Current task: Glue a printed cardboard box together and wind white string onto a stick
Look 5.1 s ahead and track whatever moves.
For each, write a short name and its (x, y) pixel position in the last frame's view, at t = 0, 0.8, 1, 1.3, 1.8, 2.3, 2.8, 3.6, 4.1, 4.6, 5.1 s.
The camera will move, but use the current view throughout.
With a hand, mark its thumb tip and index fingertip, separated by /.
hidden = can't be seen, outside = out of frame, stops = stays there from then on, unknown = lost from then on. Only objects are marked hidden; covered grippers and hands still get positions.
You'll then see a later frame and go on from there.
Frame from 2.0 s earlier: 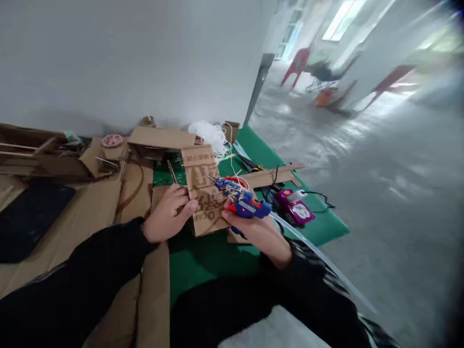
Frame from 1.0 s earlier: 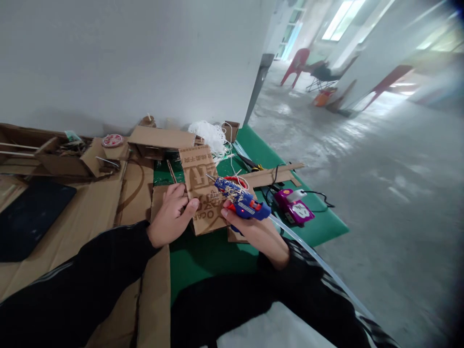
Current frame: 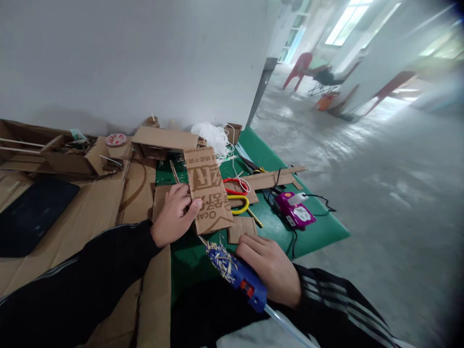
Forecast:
blue hot glue gun: (238, 276) (236, 275) (239, 274) (241, 274) (246, 272) (251, 271) (256, 270) (271, 268) (247, 277) (246, 271) (252, 269)
right hand: (236, 259)/(241, 266) (234, 257)/(240, 265) (237, 255)/(242, 265) (238, 254)/(245, 264) (242, 255)/(249, 264) (247, 253)/(256, 265) (252, 252)/(260, 264) (266, 255)/(273, 262) (241, 267)/(242, 264) (242, 257)/(245, 261) (248, 254)/(251, 261)

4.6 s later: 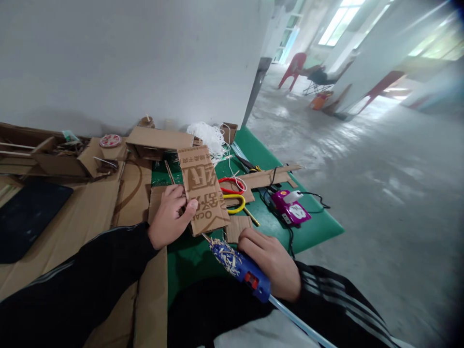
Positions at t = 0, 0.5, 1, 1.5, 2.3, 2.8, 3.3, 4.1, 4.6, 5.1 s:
blue hot glue gun: (242, 270) (247, 268) (252, 267) (259, 266) (268, 264) (273, 263) (269, 264) (273, 263) (235, 283) (228, 275)
right hand: (238, 256)/(241, 260) (244, 252)/(247, 260) (248, 249)/(254, 260) (253, 250)/(260, 260) (262, 248)/(270, 259) (266, 251)/(270, 258) (260, 260)/(256, 254) (266, 258)/(270, 259) (229, 274)/(230, 274) (225, 265)/(226, 269)

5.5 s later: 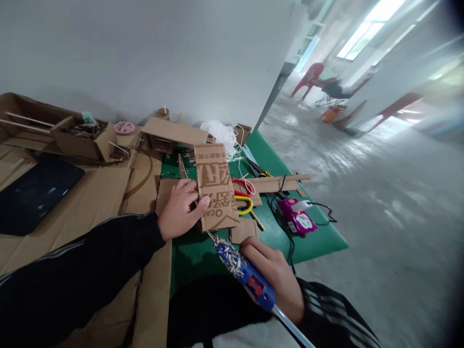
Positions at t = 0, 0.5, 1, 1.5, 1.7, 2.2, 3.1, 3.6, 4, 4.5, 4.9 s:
blue hot glue gun: (246, 275) (264, 250) (273, 237) (290, 240) (292, 239) (297, 263) (288, 257) (295, 258) (299, 257) (333, 146) (350, 91)
right hand: (240, 268)/(241, 268) (241, 256)/(251, 258) (254, 244)/(257, 257) (264, 244)/(265, 257) (266, 241)/(267, 255) (261, 260)/(273, 268) (258, 254)/(271, 263) (263, 251)/(278, 264) (264, 248)/(281, 263) unknown

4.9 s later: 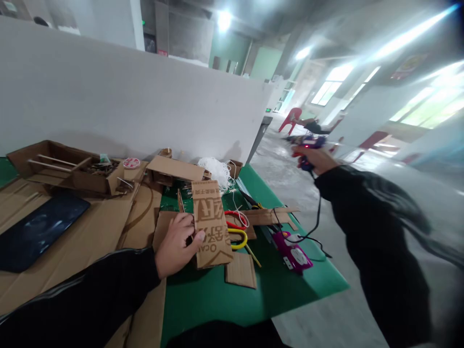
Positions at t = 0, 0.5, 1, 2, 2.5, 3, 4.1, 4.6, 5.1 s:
printed cardboard box: (210, 223) (209, 224) (209, 224) (209, 223) (210, 223) (210, 223) (216, 239) stops
blue hot glue gun: (309, 146) (258, 175) (260, 180) stops
left hand: (202, 231)/(193, 246) (202, 231)/(196, 244) (202, 231)/(195, 245) (202, 231)/(195, 246) (202, 231)/(195, 246) (203, 232)/(197, 246) (206, 246)/(202, 258) stops
right hand: (292, 148)/(290, 149) (252, 178)/(253, 177) (257, 198)/(259, 193) (230, 229)/(220, 237) (231, 251)/(223, 242) (225, 235)/(222, 230) (228, 242)/(216, 236) (227, 299)/(223, 258) (222, 286)/(216, 281)

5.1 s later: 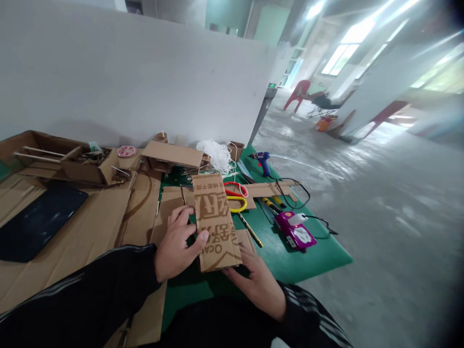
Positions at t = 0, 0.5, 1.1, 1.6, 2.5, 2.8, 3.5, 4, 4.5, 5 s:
printed cardboard box: (215, 222) (212, 215) (208, 233) (213, 237) (207, 235) (206, 235) (197, 226) (187, 224) (186, 224) (187, 220)
left hand: (204, 230)/(202, 240) (200, 227)/(203, 227) (192, 243)/(228, 231) (197, 241)/(207, 239) (185, 226)/(193, 215) (186, 225)/(191, 215) (182, 221)/(184, 211) (171, 221)/(176, 208) (170, 219)/(174, 209) (174, 217)/(175, 206)
right hand: (224, 267)/(218, 262) (234, 257)/(233, 260) (231, 259)/(218, 264) (234, 253)/(227, 244) (242, 227)/(235, 214) (239, 223)/(234, 212) (242, 216)/(236, 205) (238, 215)/(232, 201) (236, 214)/(228, 202) (233, 211)/(227, 199)

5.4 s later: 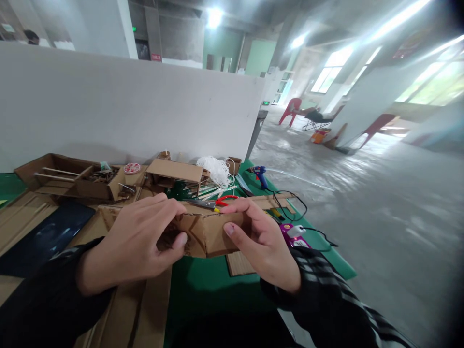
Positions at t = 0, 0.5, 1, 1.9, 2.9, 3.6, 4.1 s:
printed cardboard box: (191, 232) (205, 249) (203, 254) stops
left hand: (179, 231)/(180, 221) (204, 269)/(204, 269) (201, 282)/(205, 282) (206, 284)/(209, 282) (208, 288)/(210, 286) (209, 293)/(219, 279) (208, 282)/(210, 277)
right hand: (228, 223)/(224, 213) (250, 266)/(244, 262) (237, 285)/(235, 287) (235, 283)/(232, 285) (234, 288)/(234, 285) (232, 292)/(226, 259) (230, 283)/(227, 258)

